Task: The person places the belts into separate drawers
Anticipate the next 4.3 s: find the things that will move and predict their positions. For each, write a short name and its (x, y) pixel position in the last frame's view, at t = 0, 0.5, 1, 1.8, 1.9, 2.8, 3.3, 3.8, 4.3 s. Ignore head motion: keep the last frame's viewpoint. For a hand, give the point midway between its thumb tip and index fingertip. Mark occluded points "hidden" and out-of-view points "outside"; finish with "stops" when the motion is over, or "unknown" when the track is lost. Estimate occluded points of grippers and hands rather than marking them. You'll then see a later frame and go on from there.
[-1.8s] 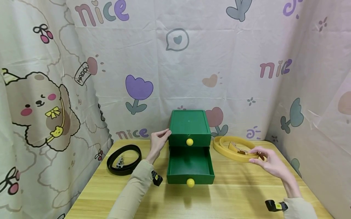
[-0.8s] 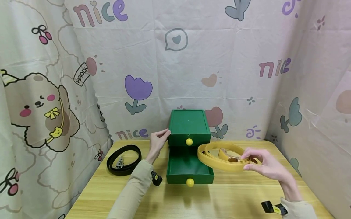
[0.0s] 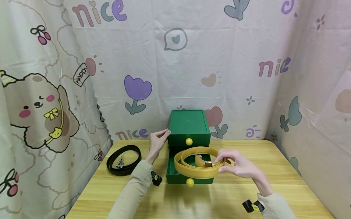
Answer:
yellow belt: (199, 163) (191, 162) (190, 161) stops
right hand: (214, 170) (204, 169) (198, 167) (195, 166) (195, 166) (194, 170) (195, 172) (195, 173) (195, 175)

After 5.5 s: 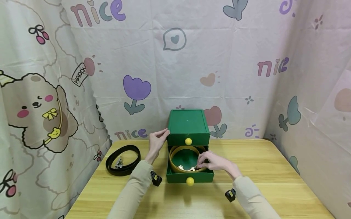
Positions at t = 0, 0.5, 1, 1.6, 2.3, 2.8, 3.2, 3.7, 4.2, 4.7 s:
right hand: (195, 170) (196, 171) (197, 168) (200, 165) (202, 166) (196, 170) (199, 173) (201, 169) (196, 171) (196, 168)

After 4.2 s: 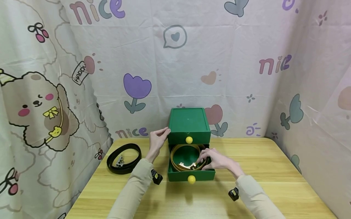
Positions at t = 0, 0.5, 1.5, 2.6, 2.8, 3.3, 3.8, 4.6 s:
right hand: (196, 169) (197, 166) (196, 168) (196, 160) (194, 163) (191, 171) (190, 177) (187, 185)

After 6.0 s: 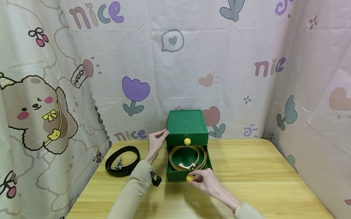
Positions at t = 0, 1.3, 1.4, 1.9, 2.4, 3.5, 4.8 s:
green drawer with yellow knob: (189, 172) (188, 168) (188, 167) (188, 165) (188, 164) (187, 161) (187, 157)
right hand: (185, 182) (184, 176) (184, 176) (183, 174) (183, 172) (183, 168) (182, 163)

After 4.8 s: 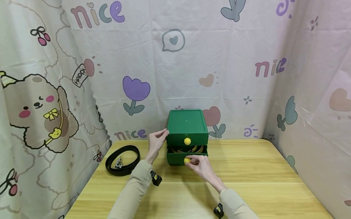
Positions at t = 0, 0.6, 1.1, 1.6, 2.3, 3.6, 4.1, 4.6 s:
right hand: (182, 163) (182, 160) (182, 158) (182, 157) stops

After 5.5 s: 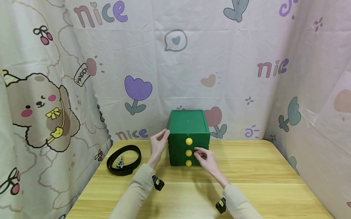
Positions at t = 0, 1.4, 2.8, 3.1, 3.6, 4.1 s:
left hand: (164, 131) (179, 164) (186, 165) stops
right hand: (191, 153) (205, 129) stops

